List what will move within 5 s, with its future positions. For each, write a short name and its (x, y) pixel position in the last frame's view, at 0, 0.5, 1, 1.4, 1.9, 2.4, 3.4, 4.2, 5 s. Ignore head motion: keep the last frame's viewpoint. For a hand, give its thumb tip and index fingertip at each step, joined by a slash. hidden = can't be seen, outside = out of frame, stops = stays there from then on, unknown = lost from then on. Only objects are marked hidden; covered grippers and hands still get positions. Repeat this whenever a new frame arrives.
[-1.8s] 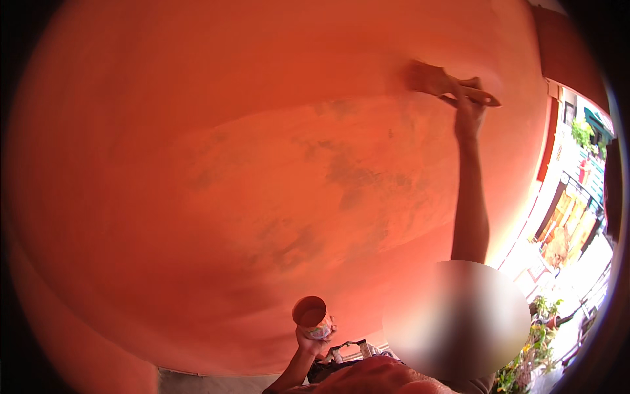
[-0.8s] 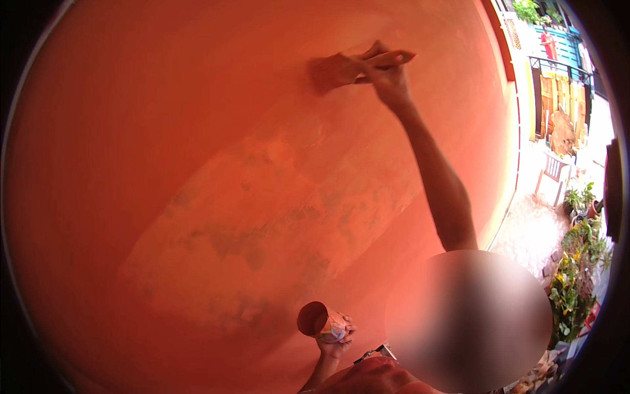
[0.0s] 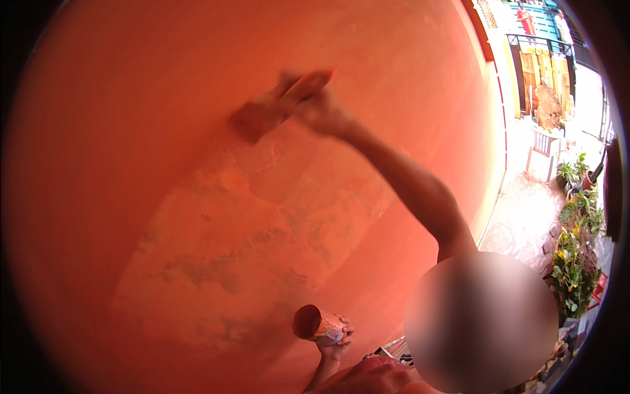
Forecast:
wide paintbrush with orange-tipped handle: (279, 106) (353, 36) (379, 21) (261, 138) (219, 162) (275, 122) (333, 281) (340, 319) (333, 306)
small open paint can: (318, 326) (320, 329) (320, 326) (325, 328) (330, 331) (337, 328) (354, 323) (373, 327) (374, 320)
left hand: (316, 325)/(333, 317) (318, 326)/(336, 318) (318, 327)/(337, 318) (318, 330)/(337, 318) (321, 338)/(338, 321) (327, 336)/(341, 321) (333, 333)/(346, 316) (344, 331)/(357, 314) (346, 328)/(360, 308)
right hand: (277, 104)/(280, 99) (346, 33)/(355, 37) (376, 14)/(382, 15) (259, 138)/(253, 133) (219, 156)/(218, 153) (270, 126)/(267, 126) (333, 266)/(336, 259) (336, 330)/(339, 324) (329, 315)/(331, 310)

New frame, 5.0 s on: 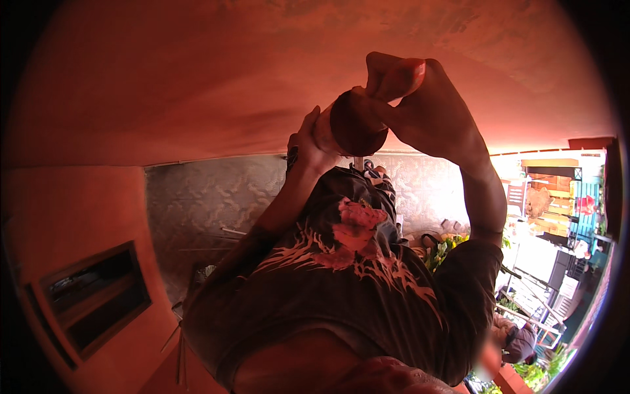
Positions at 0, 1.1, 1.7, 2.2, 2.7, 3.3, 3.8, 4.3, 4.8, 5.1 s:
wide paintbrush with orange-tipped handle: (386, 91) (385, 103) (392, 121) (394, 62) (357, 93) (375, 36) hidden hidden hidden hidden
small open paint can: (348, 126) (354, 125) (363, 133) (347, 118) (337, 111) (308, 85) (264, 73) (250, 69) (275, 59) (256, 67)
left hand: (315, 108)/(346, 100) (323, 111)/(356, 109) (328, 111)/(350, 111) (311, 102)/(343, 101) (307, 96)/(337, 96) (278, 84)/(313, 73) (238, 85)/(267, 65) (226, 78)/(261, 58) (245, 65)/(280, 50) (230, 78)/(263, 59)
right hand: (371, 95)/(376, 92) (387, 117)/(388, 112) (415, 125)/(391, 125) (380, 78)/(388, 72) (356, 99)/(347, 89) (413, 26)/(408, 22) unknown

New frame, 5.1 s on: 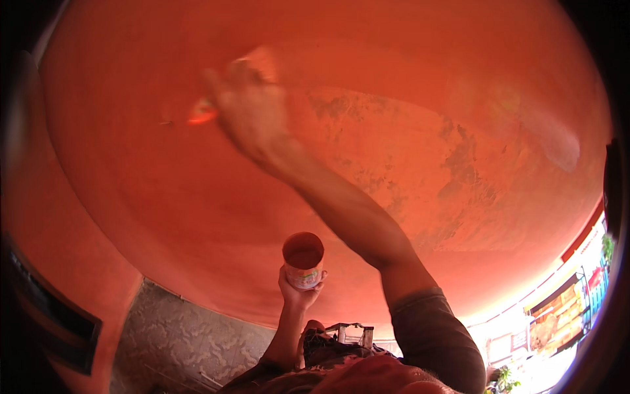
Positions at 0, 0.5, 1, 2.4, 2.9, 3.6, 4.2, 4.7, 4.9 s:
wide paintbrush with orange-tipped handle: (239, 81) (496, 110) (196, 37) (411, 163) (402, 174) (503, 191) (325, 115) (418, 38) (203, 33)
left hand: (284, 262)/(309, 255) (285, 259)/(310, 251) (282, 260)/(305, 250) (305, 258)/(322, 260) (307, 258)/(324, 263) (305, 261)/(323, 265) (298, 261)/(319, 262) (295, 255)/(320, 254) (292, 259)/(319, 254)
right hand: (228, 98)/(226, 85) (494, 104)/(494, 111) (189, 51)/(183, 38) (412, 166)/(416, 162) (397, 178)/(395, 166) (502, 184)/(500, 190) (326, 136)/(321, 125) (415, 43)/(413, 18) (190, 46)/(187, 33)

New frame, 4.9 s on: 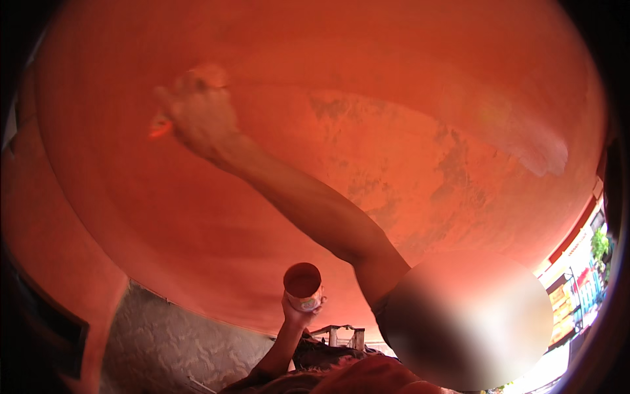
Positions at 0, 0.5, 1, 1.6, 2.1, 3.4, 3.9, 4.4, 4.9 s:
wide paintbrush with orange-tipped handle: (190, 94) (485, 94) (167, 81) (522, 166) (396, 120) (487, 166) (497, 169) (535, 193) (351, 163)
small open paint can: (303, 287) (305, 285) (302, 287) (334, 289) (320, 273) (316, 269) (316, 271) (328, 283) (318, 289)
left hand: (288, 286)/(313, 281) (285, 283)/(311, 278) (285, 287)/(308, 280) (323, 285)/(344, 286) (316, 272)/(337, 278) (314, 264)/(332, 275) (315, 266)/(332, 276) (323, 279)/(343, 287) (310, 284)/(332, 290)
right hand: (180, 107)/(176, 95) (465, 74)/(461, 89) (157, 81)/(157, 73) (531, 169)/(531, 172) (395, 146)/(396, 125) (494, 164)/(496, 166) (493, 170)/(494, 164) (539, 190)/(538, 192) (341, 185)/(341, 164)

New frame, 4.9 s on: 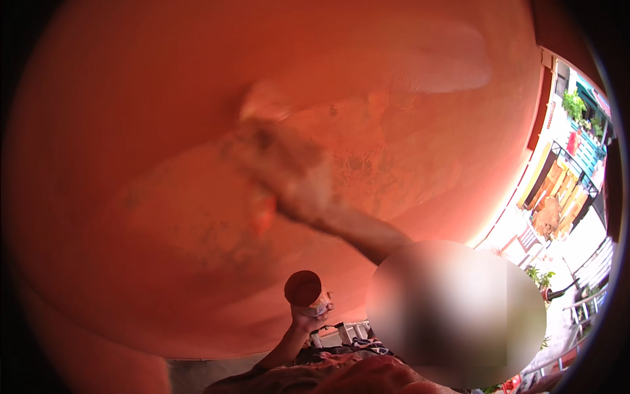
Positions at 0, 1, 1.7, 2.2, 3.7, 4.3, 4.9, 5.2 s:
wide paintbrush with orange-tipped handle: (261, 143) (225, 106) (384, 74) (100, 215) (325, 285) (303, 293) (295, 303) (304, 291)
small open paint can: (306, 293) (306, 302) (305, 305) (303, 307) (310, 306) (310, 311) (307, 319) (313, 310)
left hand: (296, 292)/(321, 287) (294, 303)/(316, 293) (290, 306)/(309, 295) (290, 308)/(305, 295) (294, 300)/(317, 293) (287, 300)/(307, 292) (284, 308)/(299, 297) (288, 306)/(307, 293)
right hand: (261, 176)/(248, 151) (225, 131)/(211, 115) (364, 61)/(374, 67) (101, 228)/(95, 225) (326, 281)/(332, 278) (294, 302)/(301, 298) (291, 312)/(294, 305) (298, 300)/(301, 293)

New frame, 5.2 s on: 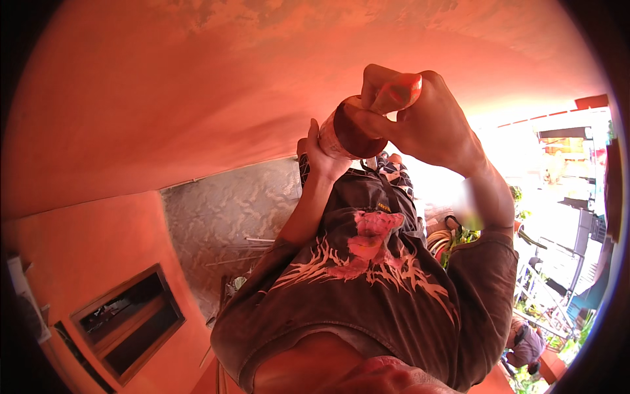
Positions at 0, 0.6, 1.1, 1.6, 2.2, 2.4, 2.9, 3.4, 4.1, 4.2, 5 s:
wide paintbrush with orange-tipped handle: (384, 101) (363, 100) (365, 74) (396, 102) (387, 110) (390, 106) (376, 76) (376, 108) (364, 43) (356, 40) hidden
small open paint can: (350, 130) (351, 128) (352, 126) (351, 124) (363, 135) (362, 134) (359, 126) (352, 116) (307, 90) (303, 86) (228, 113)
left hand: (315, 118)/(344, 102) (319, 115)/(348, 107) (314, 114)/(344, 105) (312, 114)/(345, 106) (328, 120)/(356, 110) (327, 121)/(358, 110) (320, 117)/(350, 105) (311, 111)/(345, 102) (269, 99)/(295, 81) (266, 98)/(293, 79) (209, 131)/(230, 104)
right hand: (368, 115)/(376, 104) (371, 102)/(351, 85) (363, 94)/(366, 86) (396, 121)/(397, 119) (393, 115)/(404, 115) (389, 114)/(402, 112) (365, 90)/(378, 84) (392, 109)/(363, 93) (393, 33)/(388, 28) (386, 35)/(379, 28) unknown

